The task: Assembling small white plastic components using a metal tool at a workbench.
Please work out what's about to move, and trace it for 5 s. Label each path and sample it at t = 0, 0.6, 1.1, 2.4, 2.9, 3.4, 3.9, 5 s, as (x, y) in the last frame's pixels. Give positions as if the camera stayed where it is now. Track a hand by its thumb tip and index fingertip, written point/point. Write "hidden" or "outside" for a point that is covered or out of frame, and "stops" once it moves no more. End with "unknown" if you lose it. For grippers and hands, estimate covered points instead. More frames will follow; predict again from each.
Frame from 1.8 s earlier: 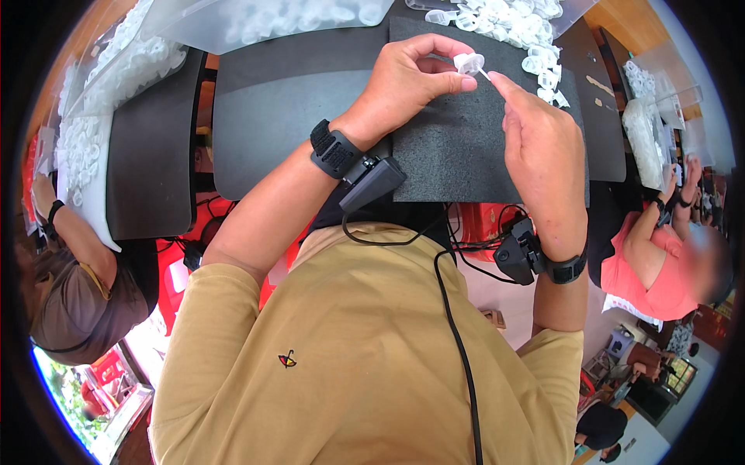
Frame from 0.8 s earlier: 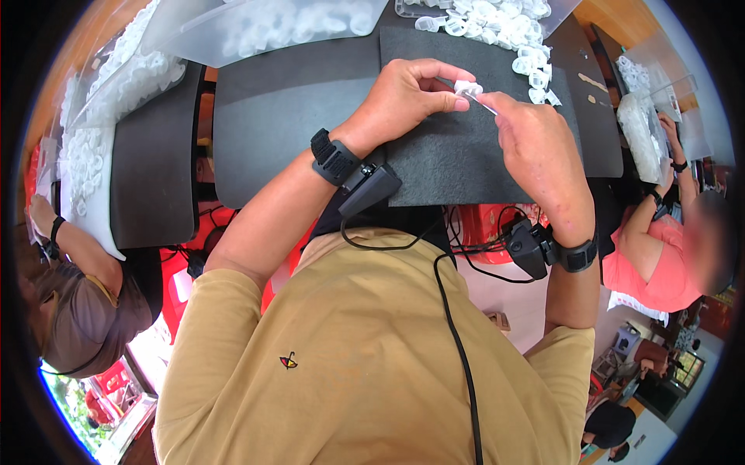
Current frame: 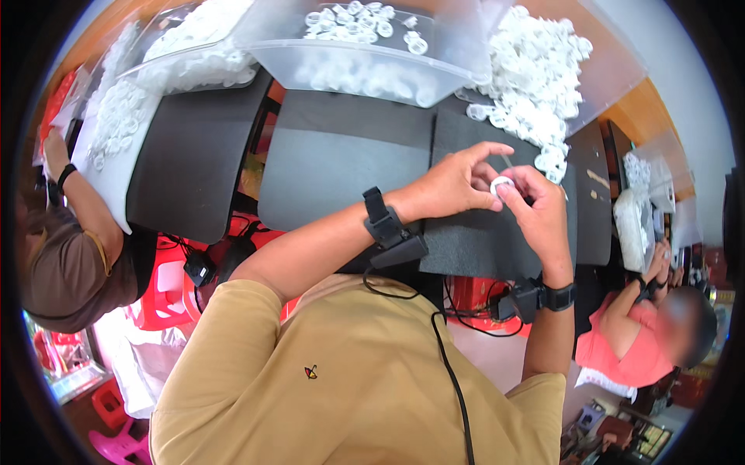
thin metal hand tool: (510, 165) (504, 90) (528, 103) (540, 147) (546, 153) (548, 153) (540, 159) (522, 171)
left hand: (498, 206)/(509, 154) (489, 214)/(500, 194) (484, 201)/(501, 169) (500, 145)/(505, 134) (502, 152)/(507, 146) (505, 158)/(510, 147) (505, 156)/(509, 141) (508, 167)/(512, 150)
right hand: (505, 186)/(508, 173) (494, 107)/(496, 96) (512, 110)/(510, 110) (522, 159)/(519, 150) (521, 162)/(522, 154) (524, 159)/(523, 155) (531, 172)/(528, 157) (527, 195)/(527, 165)

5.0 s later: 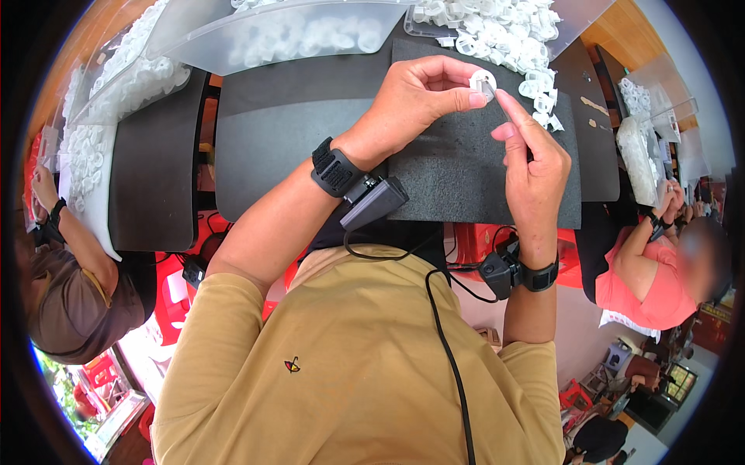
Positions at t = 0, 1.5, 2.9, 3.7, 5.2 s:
thin metal hand tool: (499, 101) (497, 109) (514, 90) (489, 101) (500, 100)
small white plastic cap: (482, 85) (487, 105) (478, 83) (475, 97) (473, 92)
left hand: (480, 99)/(482, 79) (484, 116)/(487, 100) (476, 94)/(479, 77) (471, 98)/(476, 92) (470, 96)/(474, 86)
right hand: (511, 130)/(503, 94) (534, 143)/(512, 110) (499, 93)/(487, 93) (516, 131)/(499, 105) (523, 132)/(507, 104)

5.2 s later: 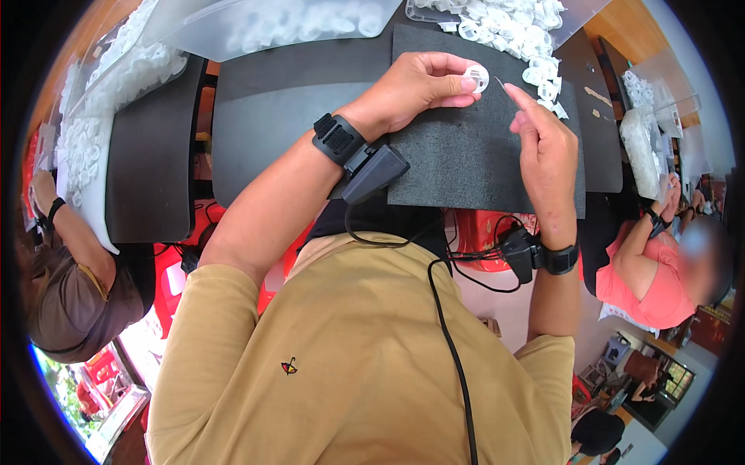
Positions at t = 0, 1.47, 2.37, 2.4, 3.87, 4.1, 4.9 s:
thin metal hand tool: (503, 86) (483, 85) (508, 90) (505, 90) (500, 104) (496, 105) (503, 98)
small white plastic cap: (475, 78) (471, 78) (479, 90) (478, 90) (480, 95) (480, 99) (478, 90)
left hand: (473, 81)/(477, 72) (469, 81)/(473, 71) (476, 91)/(482, 83) (476, 91)/(483, 84) (479, 101)/(485, 89) (478, 107)/(485, 93) (478, 96)/(483, 82)
right hand: (526, 118)/(510, 89) (509, 119)/(495, 90) (540, 118)/(518, 92) (541, 118)/(518, 91) (527, 118)/(505, 101) stops

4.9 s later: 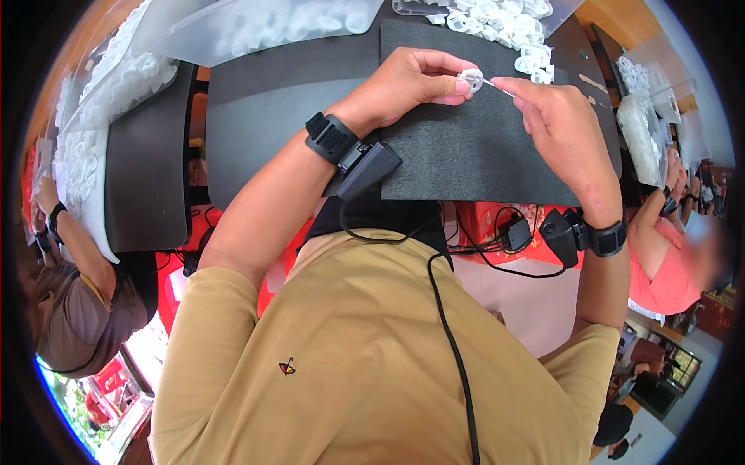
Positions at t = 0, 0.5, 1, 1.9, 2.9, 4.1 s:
thin metal hand tool: (496, 86) (493, 90) (478, 85) (488, 90) (489, 91) outside
left hand: (470, 85)/(474, 72) (469, 89)/(476, 75) (469, 91)/(474, 78) (466, 77)/(468, 61) (465, 78)/(470, 61) (477, 108)/(486, 80)
right hand: (523, 100)/(505, 88) (518, 99)/(500, 89) (511, 97)/(492, 88) (505, 106)/(491, 87) (505, 103)/(491, 86) outside

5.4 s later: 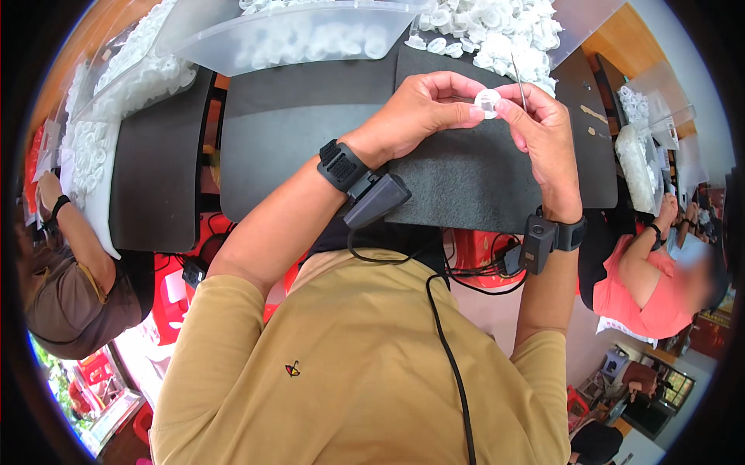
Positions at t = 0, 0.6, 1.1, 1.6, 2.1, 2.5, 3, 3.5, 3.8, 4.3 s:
thin metal hand tool: (519, 84) (511, 103) (495, 126) (496, 123) (495, 121) (494, 118) (489, 117) (493, 122) (495, 105) (485, 111)
small white plastic cap: (488, 103) (474, 100) (475, 104) (476, 103) (477, 103) (476, 105) (475, 106) (475, 113) (478, 102) (475, 102)
right hand: (499, 103)/(495, 95) (514, 117)/(506, 94) (504, 140)/(494, 116) (502, 139)/(494, 116) unknown

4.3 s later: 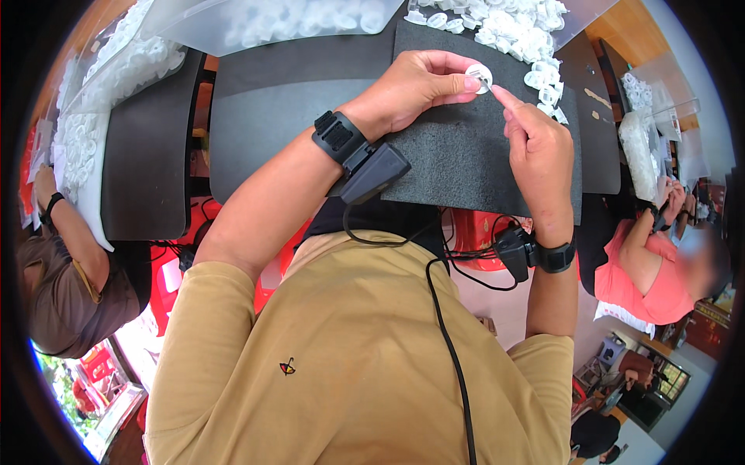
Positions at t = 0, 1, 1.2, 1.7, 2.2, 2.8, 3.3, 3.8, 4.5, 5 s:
thin metal hand tool: (489, 87) (497, 74) (496, 91) (491, 90) (490, 87) (488, 88) (491, 90) (490, 89) (503, 93) (501, 90)
left hand: (476, 81)/(478, 70) (477, 92)/(479, 73) (477, 90)/(478, 70) (478, 90)/(480, 68) (481, 91)/(482, 67) (479, 90)/(480, 71) (477, 88)/(480, 68) (479, 92)/(482, 68) stops
right hand: (514, 119)/(498, 93) (504, 101)/(497, 80) (518, 124)/(504, 92) (510, 119)/(499, 93) (512, 119)/(500, 92) (511, 121)/(501, 91) (514, 124)/(501, 95) (511, 123)/(500, 93) (529, 123)/(514, 100) (533, 122)/(515, 94)

